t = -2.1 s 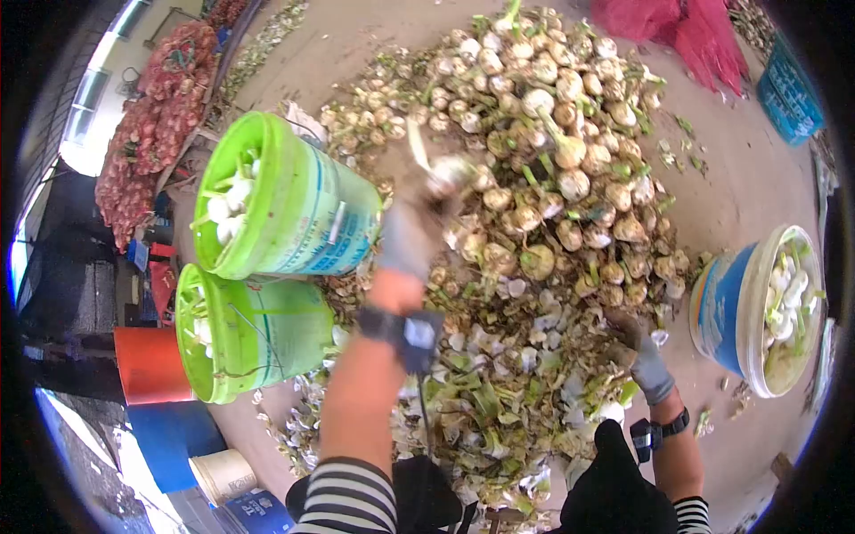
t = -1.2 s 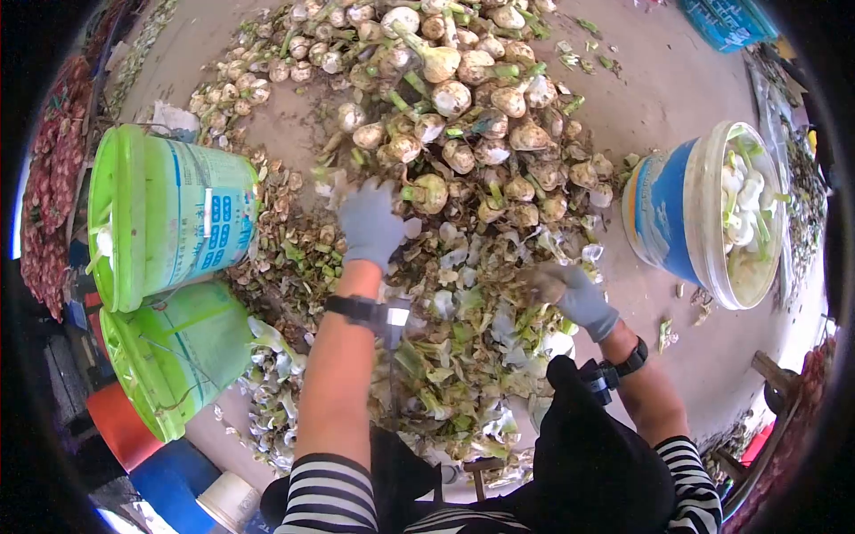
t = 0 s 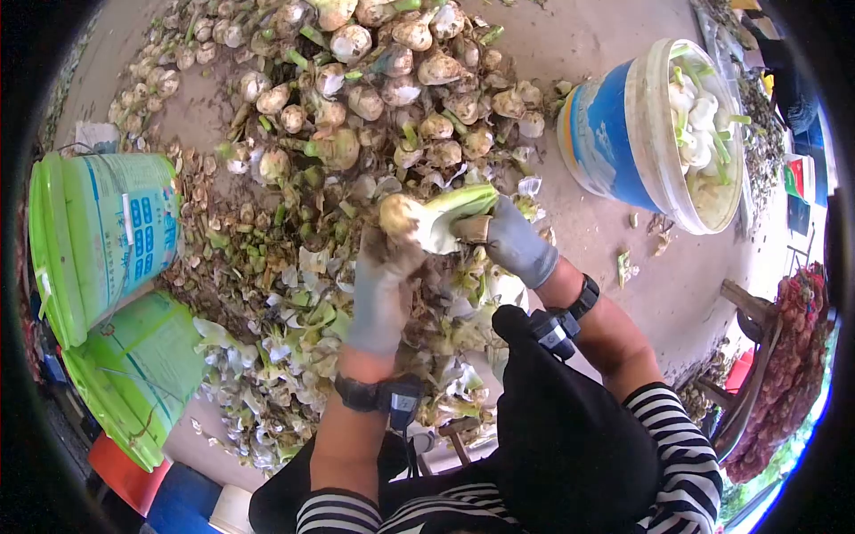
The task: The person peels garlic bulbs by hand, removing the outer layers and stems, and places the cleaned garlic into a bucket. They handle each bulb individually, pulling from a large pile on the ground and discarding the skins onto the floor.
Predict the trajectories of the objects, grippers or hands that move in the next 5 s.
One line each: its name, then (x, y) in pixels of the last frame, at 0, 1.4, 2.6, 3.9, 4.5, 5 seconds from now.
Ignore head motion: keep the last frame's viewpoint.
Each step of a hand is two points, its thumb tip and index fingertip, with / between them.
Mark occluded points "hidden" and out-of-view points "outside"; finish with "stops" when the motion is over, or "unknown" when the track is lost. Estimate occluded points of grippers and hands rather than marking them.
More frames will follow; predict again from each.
garlic bulb with stem: (405, 218) (383, 248) (378, 239) hidden hidden hidden
large garlic bulb with green stem: (338, 148) (338, 148) (338, 148) (382, 162) (401, 240) (399, 246)
left hand: (386, 232)/(407, 210) (348, 231)/(369, 218) (347, 227)/(365, 214) (398, 177)/(388, 144) (399, 268)/(398, 213) (407, 241)/(398, 219)
right hand: (459, 231)/(442, 218) (464, 250)/(458, 233) (455, 263)/(448, 266) (422, 194)/(415, 170) (446, 227)/(434, 222) (464, 266)/(448, 254)

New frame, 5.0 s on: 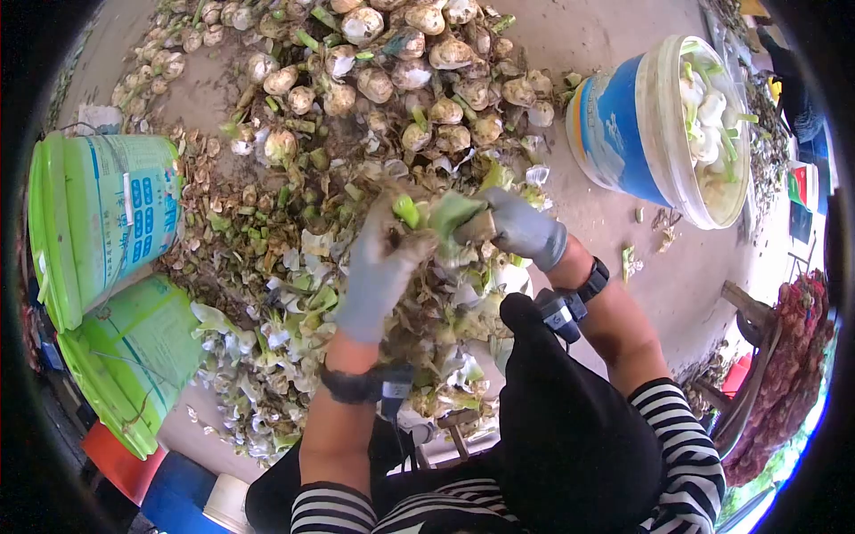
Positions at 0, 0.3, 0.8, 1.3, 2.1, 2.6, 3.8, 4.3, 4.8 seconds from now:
large garlic bulb with green stem: (405, 230) (390, 219) (366, 226) (396, 256) (411, 248) (353, 229) hidden hidden hidden
garlic bulb with green stem: (281, 144) (281, 144) (281, 144) (281, 144) (281, 144) (281, 144) (357, 181) (421, 236) (397, 224)
left hand: (415, 222)/(406, 201) (369, 202)/(364, 192) (334, 217)/(355, 202) (378, 240)/(386, 211) (369, 237)/(382, 219) (314, 226)/(347, 206) (363, 204)/(351, 165) (432, 257)/(416, 211) (381, 220)/(401, 206)
right hand: (473, 250)/(457, 237) (463, 243)/(465, 230) (507, 247)/(474, 226) (427, 262)/(426, 238) (451, 276)/(443, 263) (496, 241)/(487, 186) (413, 202)/(416, 188) (449, 223)/(445, 213) (446, 225)/(440, 218)

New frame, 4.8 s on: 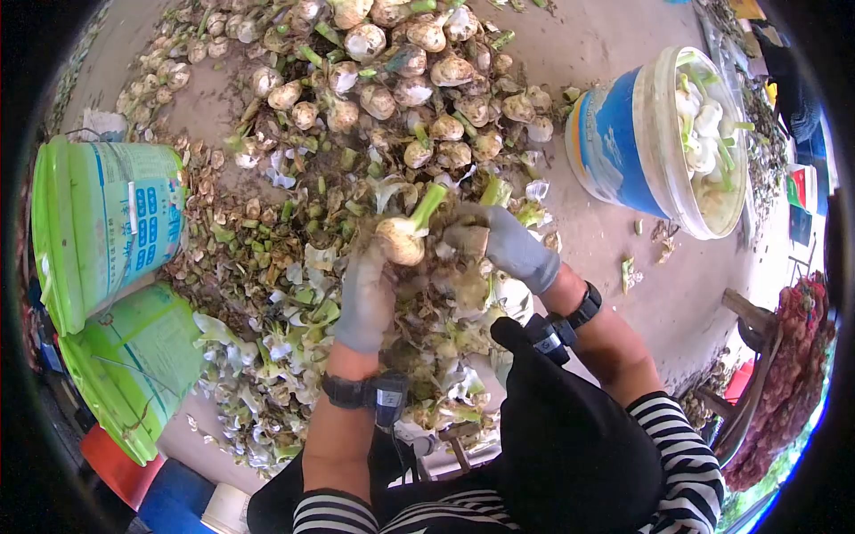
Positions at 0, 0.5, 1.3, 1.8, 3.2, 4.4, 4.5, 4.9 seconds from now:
garlic bulb with green stem: (399, 240) (426, 252) (389, 241) (413, 263) (316, 226) hidden hidden hidden
garlic bulb with green stem: (418, 152) (418, 152) (418, 152) (418, 152) (418, 152) (416, 217) (422, 229) (453, 258)
left hand: (384, 236)/(403, 222) (428, 256)/(421, 219) (367, 220)/(380, 208) (397, 252)/(400, 234) (280, 227)/(298, 204) (418, 232)/(400, 195) (427, 246)/(408, 204) (436, 268)/(433, 236)
right hand: (448, 241)/(442, 234) (457, 241)/(451, 236) (477, 307)/(462, 306) (444, 276)/(451, 257) (464, 255)/(458, 209) (495, 206)/(486, 179) (511, 216)/(511, 190) (473, 247)/(461, 244)

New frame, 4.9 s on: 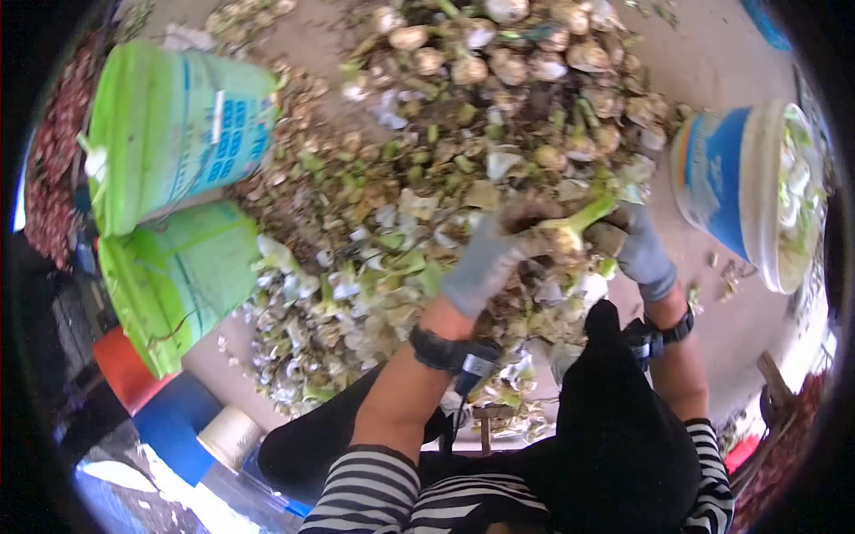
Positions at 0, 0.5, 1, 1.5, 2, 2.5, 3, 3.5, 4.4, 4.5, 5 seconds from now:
garlic bulb with green stem: (558, 238) (555, 253) (556, 225) (521, 216) (542, 231) (520, 218) (522, 239) (522, 229) (526, 231) (530, 240) (529, 246)
left hand: (554, 242)/(554, 210) (551, 247)/(561, 224) (556, 238)/(546, 199) (514, 201)/(517, 187) (542, 224)/(540, 212) (488, 206)/(505, 194) (533, 228)/(523, 206) (519, 216)/(514, 203) (518, 221)/(513, 205) (509, 227)/(511, 209) (507, 231)/(516, 212)
right hand: (590, 232)/(577, 226) (587, 246)/(577, 242) (592, 254)/(576, 242) (575, 270)/(574, 245) (571, 246)/(581, 242) (603, 264)/(587, 254) (549, 249)/(553, 235) (562, 251)/(557, 237) (552, 247)/(552, 236) (565, 244)/(560, 236) (553, 241)/(556, 234)

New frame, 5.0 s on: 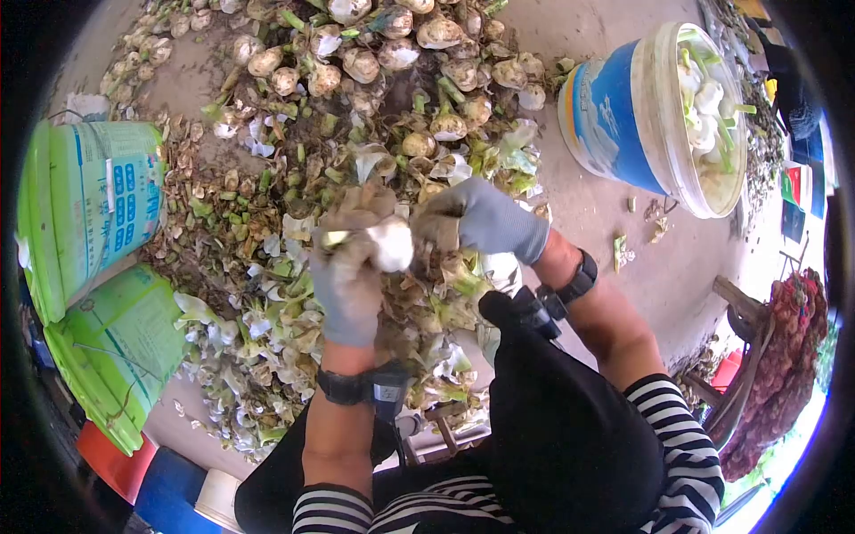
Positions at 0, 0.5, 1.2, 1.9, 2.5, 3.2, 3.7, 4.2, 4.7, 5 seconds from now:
garlic bulb with green stem: (389, 244) (389, 221) (387, 239) (371, 232) (369, 229) (310, 265) (368, 257) hidden hidden hidden
peeled white garlic bulb: hidden hidden hidden hidden hidden hidden hidden (227, 331) (222, 330) (73, 423)
left hand: (362, 235)/(370, 212) (380, 228)/(377, 204) (362, 252)/(358, 222) (335, 234)/(348, 206) (331, 234)/(341, 211) (283, 291)/(276, 262) (352, 278)/(345, 225) (200, 309)/(197, 312) (204, 335)/(196, 326) (98, 437)/(81, 409)
right hand: (424, 231)/(431, 223) (424, 227)/(416, 217) (451, 213)/(452, 205) (429, 218)/(408, 203) (425, 228)/(425, 214) (384, 251)/(382, 240) (396, 264)/(379, 204) (605, 130)/(585, 98) (422, 216)/(418, 200) (392, 244)/(378, 208)

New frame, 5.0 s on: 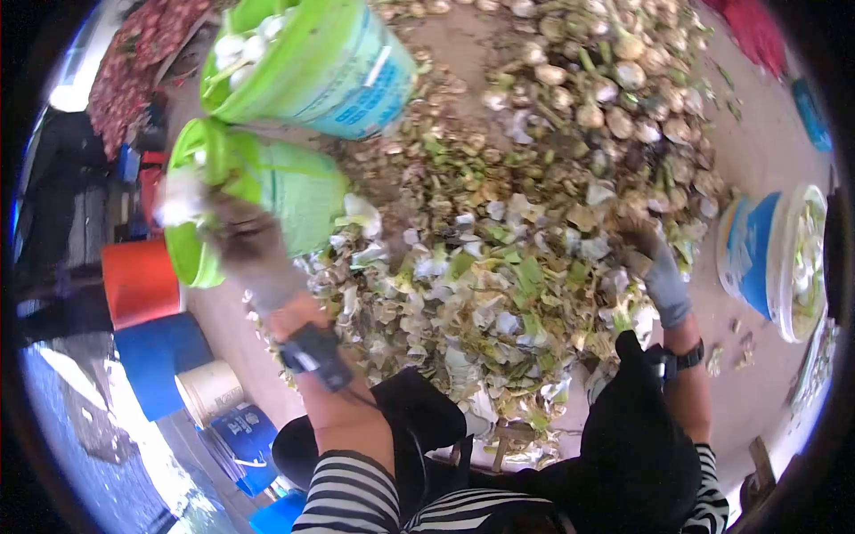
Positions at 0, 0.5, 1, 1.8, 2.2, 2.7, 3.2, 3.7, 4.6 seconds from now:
small garlic bulb with thin stem: hidden (638, 240) (638, 240) (649, 264) (634, 258) (634, 248) (614, 242) (619, 250) (627, 245)
left hand: (200, 233)/(206, 196) (643, 268)/(635, 260) (634, 199)/(637, 182) (654, 283)/(653, 240) (649, 264)/(641, 241) (618, 249)/(616, 230) (613, 235)/(612, 220) (632, 246)/(629, 235) (624, 230)/(620, 222)
right hand: (622, 250)/(617, 224) (644, 256)/(612, 252) (685, 241)/(678, 238) (664, 258)/(653, 238) (650, 273)/(645, 249) (656, 281)/(649, 271) (651, 280)/(653, 262) (649, 279)/(646, 266) (647, 252)/(644, 239)

